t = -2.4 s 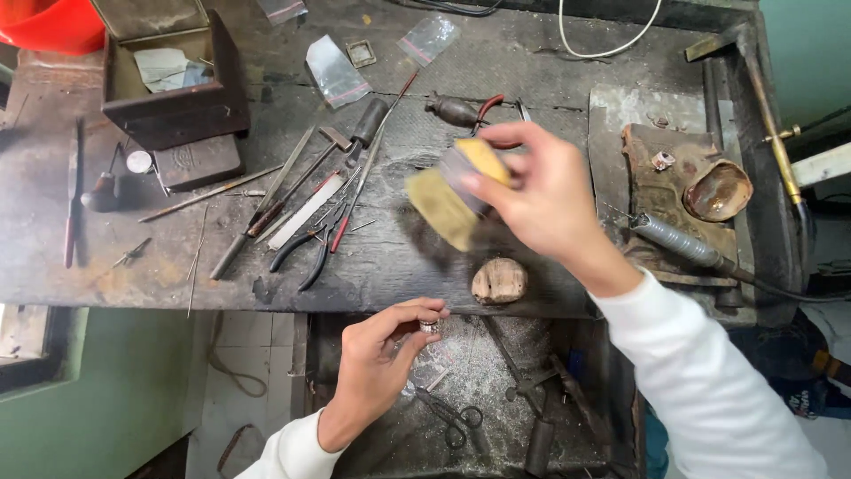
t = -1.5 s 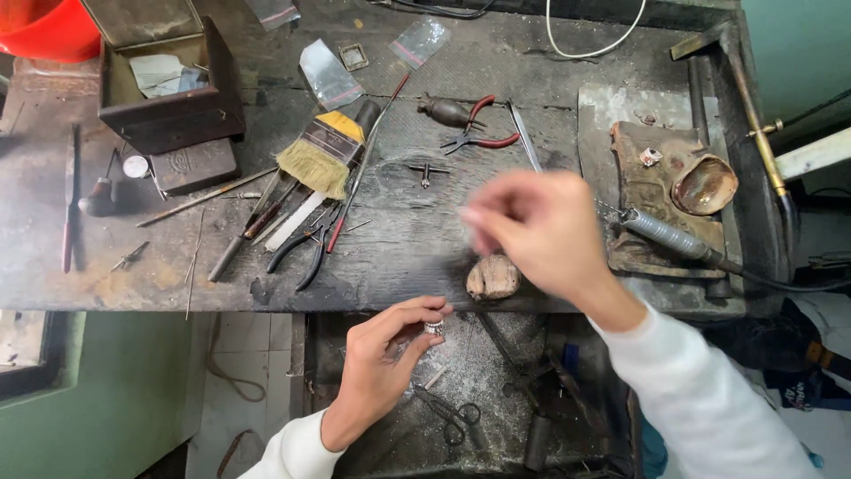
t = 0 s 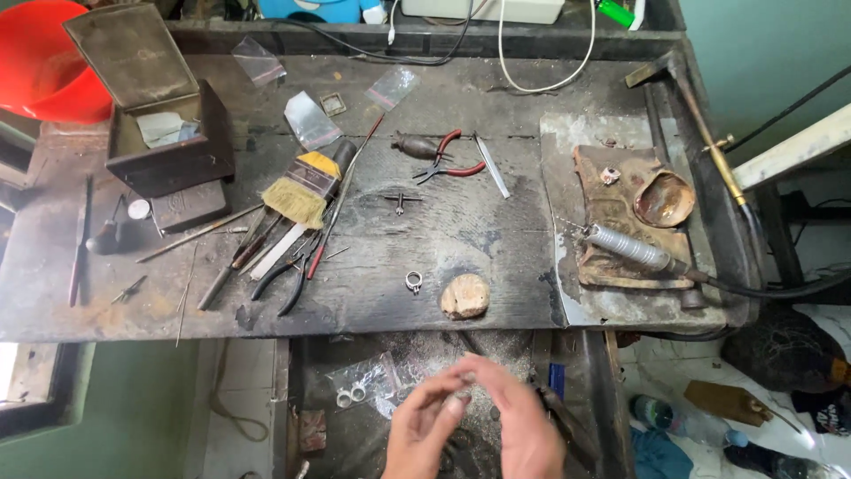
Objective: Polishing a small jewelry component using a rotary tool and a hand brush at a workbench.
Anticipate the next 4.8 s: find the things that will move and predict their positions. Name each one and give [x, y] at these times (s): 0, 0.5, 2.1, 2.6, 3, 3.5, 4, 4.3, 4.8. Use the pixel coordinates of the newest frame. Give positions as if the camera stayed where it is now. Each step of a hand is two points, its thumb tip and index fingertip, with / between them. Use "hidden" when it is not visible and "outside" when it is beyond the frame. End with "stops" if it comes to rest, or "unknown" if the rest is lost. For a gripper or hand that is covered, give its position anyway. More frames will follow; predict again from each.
silver rotary tool handpiece: [628, 247] [628, 247] [628, 247] [628, 247] [628, 247] [628, 247] [626, 243] [652, 297] [574, 315]
flat white abrasive stick: [278, 251] [278, 251] [278, 251] [278, 251] [278, 251] [278, 251] [278, 251] [284, 244] [316, 278]
left hand: [461, 405]/[465, 389] [447, 189]/[437, 141] outside [396, 9]/outside [403, 18]/outside [411, 279]/[423, 256] [304, 226]/[292, 223] [278, 253]/[263, 240] [295, 306]/[298, 283]
right hand: [490, 432]/[475, 374] [466, 448]/[473, 396] unknown

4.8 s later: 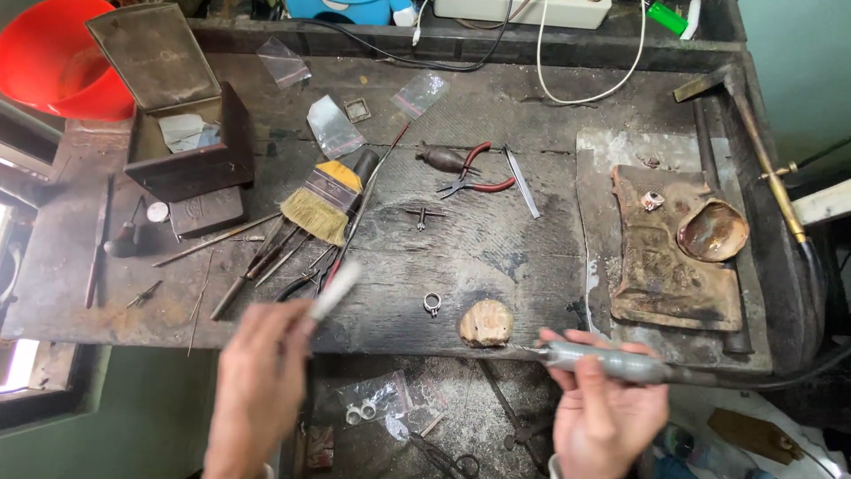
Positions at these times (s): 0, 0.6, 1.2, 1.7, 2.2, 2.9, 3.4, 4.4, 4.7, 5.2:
silver ring: [432, 303] [432, 303] [432, 303] [472, 285] [492, 299] [495, 297] [496, 298] [501, 300] stops
silver rotary tool handpiece: [605, 362] [543, 364] [629, 355] [613, 323] [616, 333] [631, 276] [620, 264] stops
flat white abrasive stick: [328, 298] [438, 351] [288, 264] stops
graver with dark bulbous handle: [443, 160] [443, 160] [443, 160] [443, 160] [443, 160] [443, 160] [443, 160] [553, 321] [546, 332] [541, 327]
left hand: [306, 328]/[310, 303] [404, 365]/[421, 349] [265, 285]/[266, 265] [474, 296]/[482, 276] [489, 303]/[497, 295] [489, 303]/[489, 301] [486, 298]/[489, 298] [498, 302]/[501, 302] [499, 301]/[496, 303] [499, 299]/[484, 300]
right hand: [583, 359]/[620, 344] [524, 366]/[569, 351] [612, 349]/[658, 340] [612, 319]/[643, 314] [614, 330]/[645, 320] [643, 292]/[629, 280] [457, 196]/[458, 154] [546, 330]/[531, 282] [527, 327]/[513, 300] [520, 316]/[511, 298]

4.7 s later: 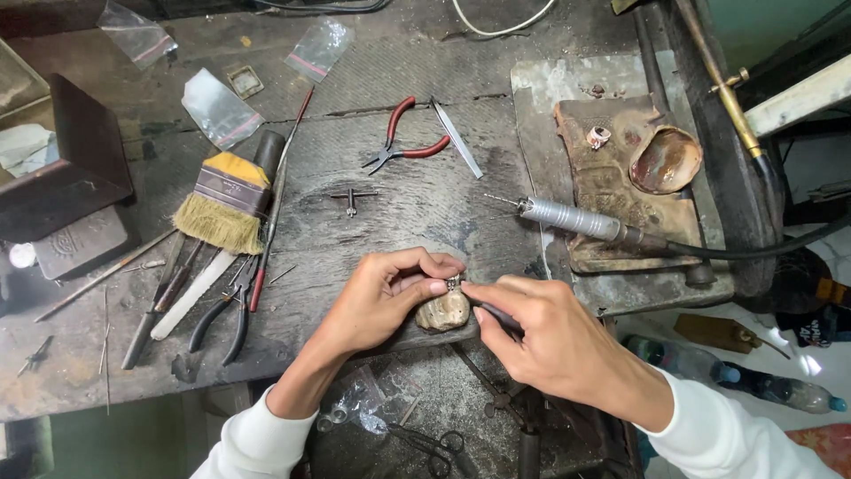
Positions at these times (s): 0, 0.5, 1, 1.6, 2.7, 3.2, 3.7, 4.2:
graver with dark bulbous handle: [499, 314] [494, 309] [496, 311] [477, 307] [477, 294] [490, 306] [491, 302] [484, 301]
right hand: [477, 314]/[459, 286] [469, 303]/[457, 283] [467, 300]/[454, 282] [468, 293]/[468, 298] [465, 292]/[474, 306] [466, 288]/[457, 295] [468, 285]/[453, 289] [467, 292]/[473, 297]

